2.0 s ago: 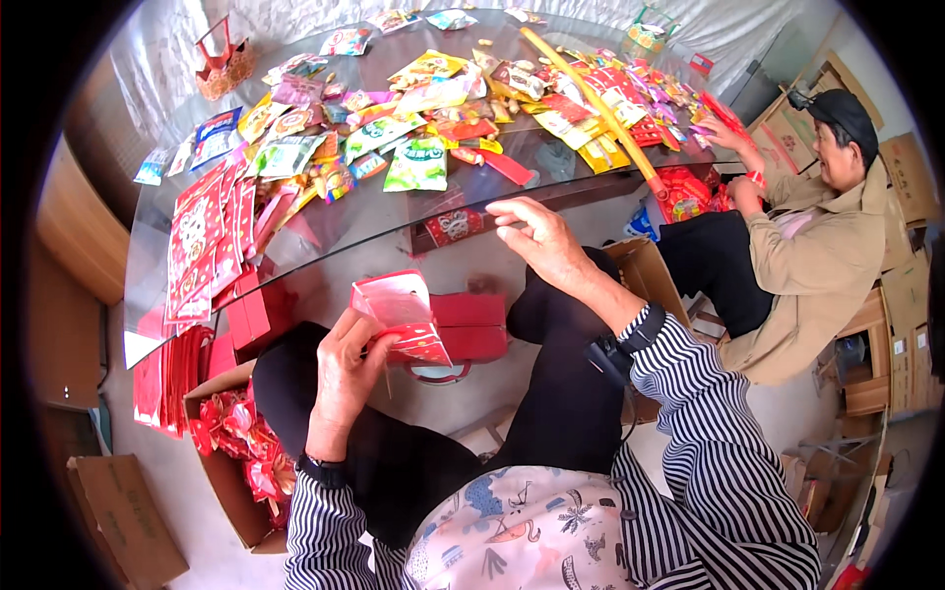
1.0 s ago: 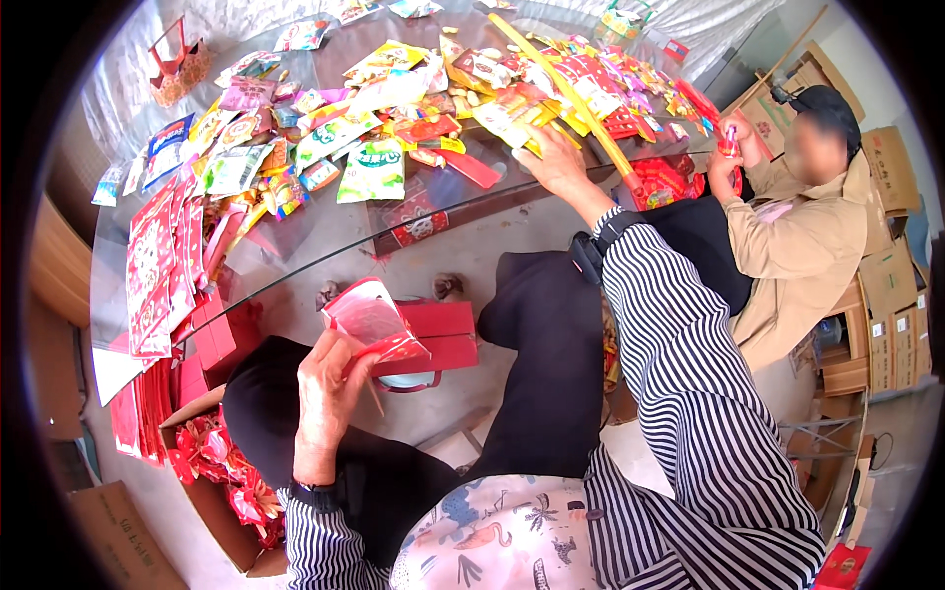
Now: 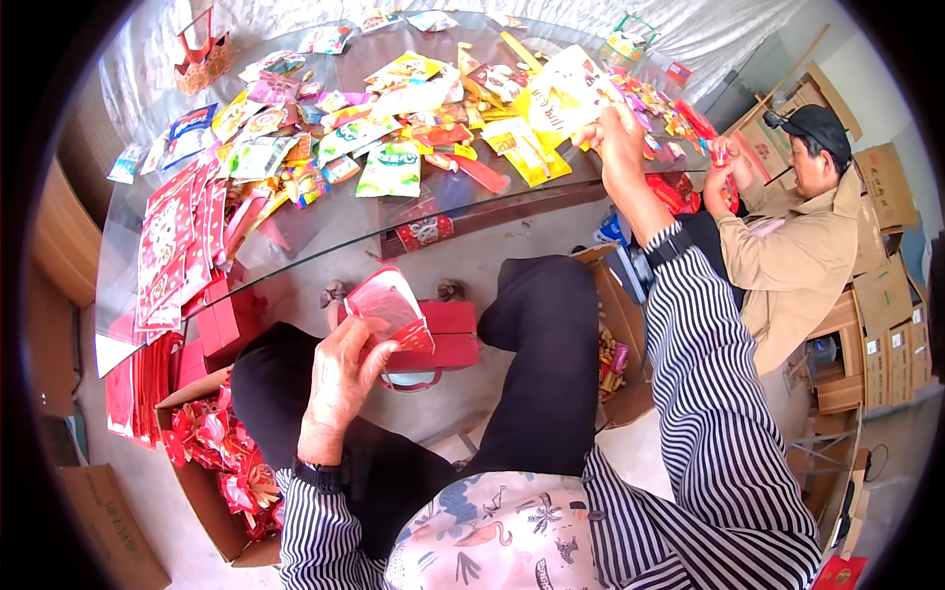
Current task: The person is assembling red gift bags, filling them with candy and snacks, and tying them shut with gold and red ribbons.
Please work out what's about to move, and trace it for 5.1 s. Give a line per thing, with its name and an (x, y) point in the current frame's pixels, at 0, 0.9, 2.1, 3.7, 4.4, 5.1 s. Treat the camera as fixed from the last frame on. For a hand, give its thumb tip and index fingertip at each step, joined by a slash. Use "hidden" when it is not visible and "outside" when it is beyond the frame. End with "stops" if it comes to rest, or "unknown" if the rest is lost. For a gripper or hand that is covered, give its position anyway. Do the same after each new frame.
red drawstring gift bag: (390, 311) (399, 375) (406, 386) (380, 387) (389, 378) (355, 316)
large yellow snack packet: (565, 96) (368, 309) (372, 349) (348, 351) (349, 347) (428, 285)
left hand: (395, 343)/(380, 328) (363, 326)/(368, 317) (382, 333)/(372, 302) (334, 322)/(335, 308) (336, 319)/(337, 318) (370, 346)/(362, 330)
right hand: (601, 99)/(588, 105) (481, 251)/(469, 231) (403, 322)/(391, 283) (412, 306)/(393, 315) (397, 351)/(389, 297) (476, 269)/(477, 259)

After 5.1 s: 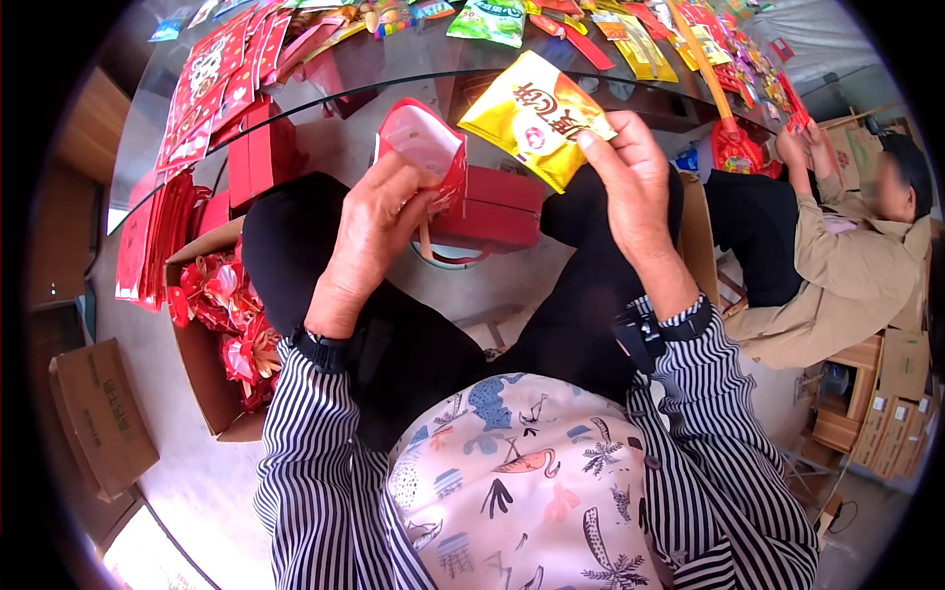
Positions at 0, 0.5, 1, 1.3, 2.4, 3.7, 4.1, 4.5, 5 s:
red drawstring gift bag: (422, 155) (424, 161) (409, 179) (449, 168) (436, 178) (453, 181) (453, 179) (454, 179) (462, 179)
large yellow snack packet: (536, 119) (484, 170) hidden hidden hidden hidden hidden hidden hidden
small yellow candy packet: (574, 24) (574, 24) (574, 24) (574, 24) (574, 24) (544, 27) (547, 28) (557, 23) (463, 128)
left hand: (432, 192)/(427, 171) (441, 218)/(455, 198) (459, 232)/(471, 217) (444, 223)/(459, 207) (421, 232)/(438, 220) (438, 233)/(447, 215) (441, 231)/(448, 213) (442, 232)/(449, 213) (448, 223)/(450, 208)
right hand: (583, 130)/(585, 121) (528, 159)/(520, 148) (462, 180)/(469, 174) (493, 154)/(471, 140) (399, 424)/(358, 359) (549, 34)/(568, 22) (549, 29)/(561, 21) (555, 27)/(565, 16) (504, 119)/(504, 105)

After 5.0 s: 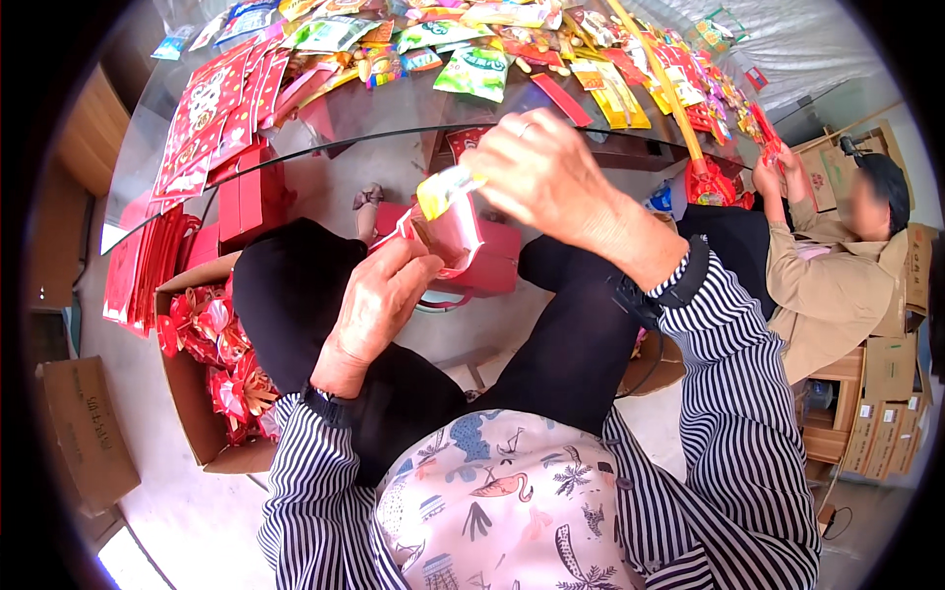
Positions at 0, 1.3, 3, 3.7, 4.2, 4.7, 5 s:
red drawstring gift bag: (444, 233) (429, 245) (440, 259) (448, 260) (454, 258) (453, 265) (455, 242)
small yellow candy packet: (447, 189) (447, 232) (441, 253) (462, 287) (473, 271) hidden hidden
left hand: (431, 274)/(434, 260) (418, 280)/(426, 264) (419, 299)/(433, 281) (425, 311)/(438, 293) (418, 314)/(430, 293) (422, 305)/(436, 283) (437, 306)/(452, 284)
right hand: (484, 177)/(485, 165) (469, 227)/(477, 226) (471, 233)/(480, 225) (480, 226)/(486, 222) (482, 226)/(485, 220) (473, 260)/(468, 249) (462, 275)/(456, 268)

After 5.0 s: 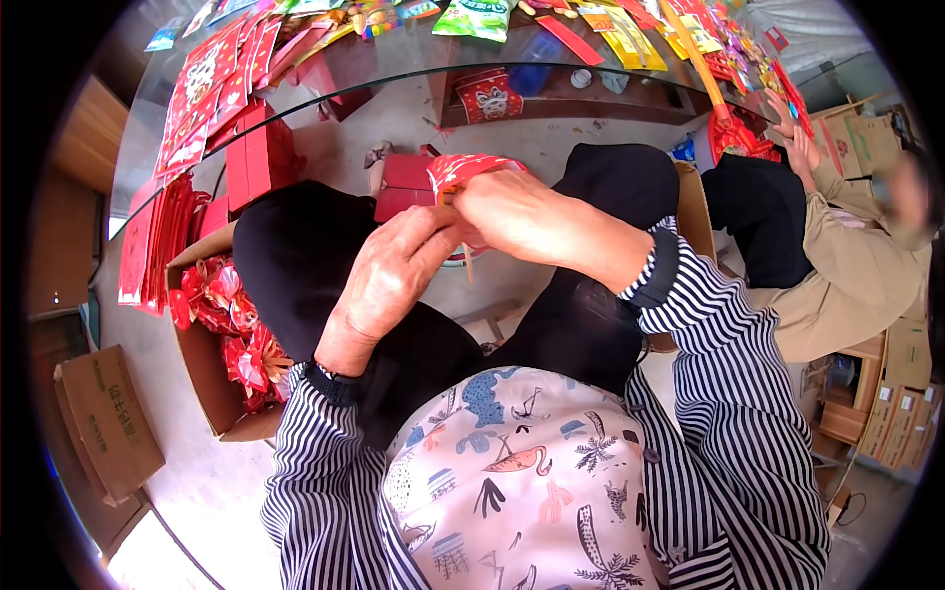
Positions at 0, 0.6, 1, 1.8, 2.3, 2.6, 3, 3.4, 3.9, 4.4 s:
red drawstring gift bag: (464, 183) (458, 182) (482, 194) (483, 181) (476, 187) stops
long red snack sachet: (569, 40) (569, 40) (569, 40) (565, 36) (554, 44) (562, 91) (506, 181) hidden hidden hidden
left hand: (445, 249)/(460, 224) (454, 242)/(462, 221) (446, 238)/(459, 216) (453, 221)/(461, 189) (447, 226)/(452, 193) (453, 218)/(453, 194) (452, 218)/(453, 193) (448, 218)/(449, 195) (454, 221)/(456, 195) (447, 224)/(449, 195)
right hand: (473, 218)/(467, 211) (484, 209)/(482, 195) (514, 143)/(510, 134) (582, 58)/(594, 51) (577, 66)/(590, 63) (610, 82)/(614, 79) (530, 171)/(546, 170) (504, 175)/(519, 160) (538, 100)/(544, 95) (551, 6)/outside

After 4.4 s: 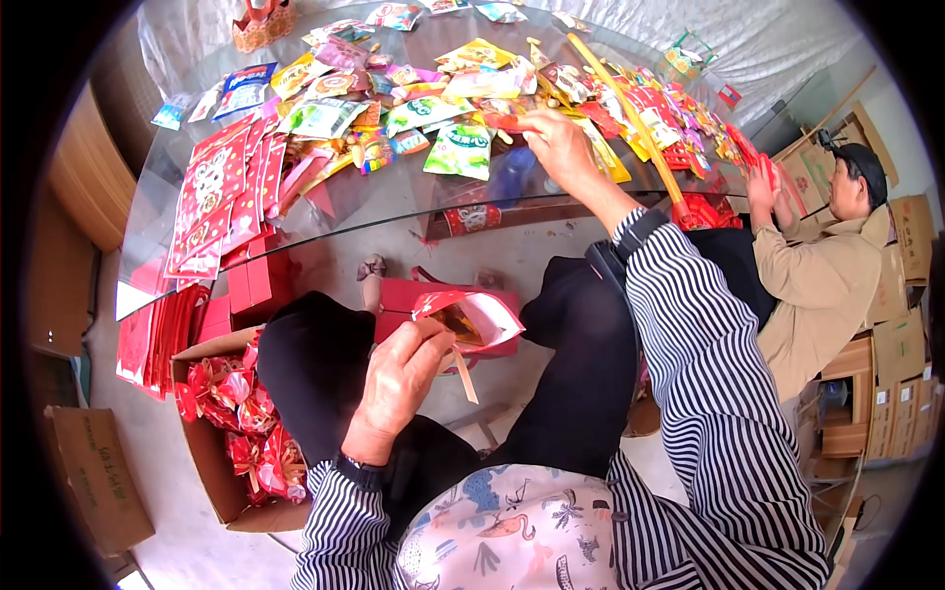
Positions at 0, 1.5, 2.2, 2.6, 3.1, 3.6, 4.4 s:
short red snack packet: (508, 122) (525, 171) (525, 171) (525, 171) (525, 171) (528, 195) (491, 324)
multicolored candy pack: hidden (525, 107) (486, 305) hidden hidden hidden hidden
right hand: (526, 131)/(522, 119) (515, 118)/(517, 103) (485, 323)/(469, 298) (507, 294)/(496, 282) (536, 201)/(515, 157) (538, 192)/(529, 182) (491, 327)/(478, 316)

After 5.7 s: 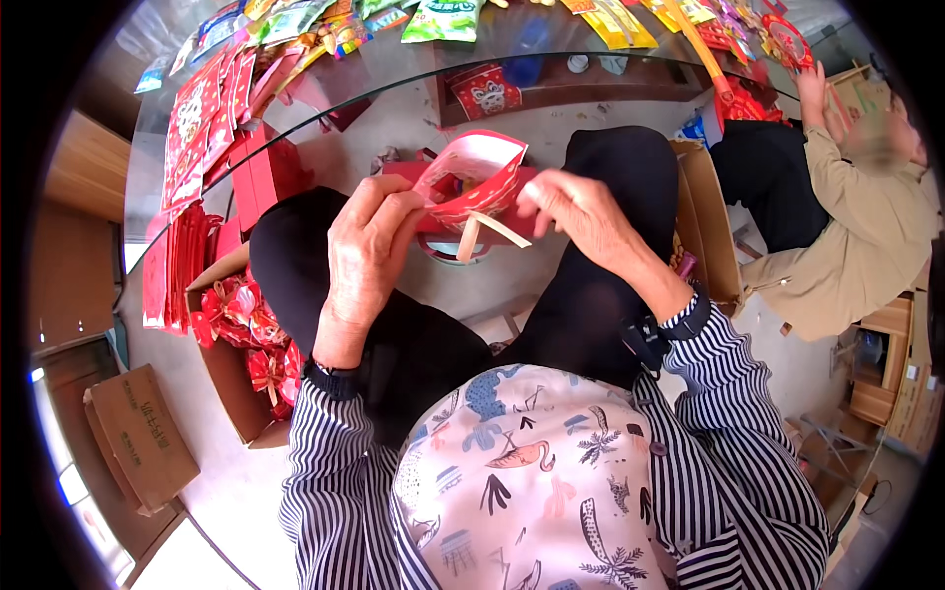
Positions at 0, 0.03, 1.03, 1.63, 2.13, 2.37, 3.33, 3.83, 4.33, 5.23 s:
red drawstring gift bag: (472, 177) (476, 176) (494, 178) (483, 170) (481, 171) (482, 173) (449, 187) (462, 192) (457, 201) (447, 174)
left hand: (418, 206)/(421, 193) (419, 205)/(422, 192) (500, 215)/(517, 229) (490, 202)/(509, 207) (488, 205)/(508, 210) (489, 205)/(509, 209) (454, 190)/(477, 192) (459, 202)/(491, 203) (466, 205)/(487, 205) (454, 179)/(469, 183)
right hand: (535, 177)/(524, 189) (533, 186)/(518, 208) (492, 238)/(489, 263) (524, 226)/(493, 258) (523, 222)/(481, 260) (512, 234)/(486, 263) (522, 252)/(512, 240) (482, 223)/(470, 242) (482, 243)/(476, 265) (481, 211)/(478, 219)

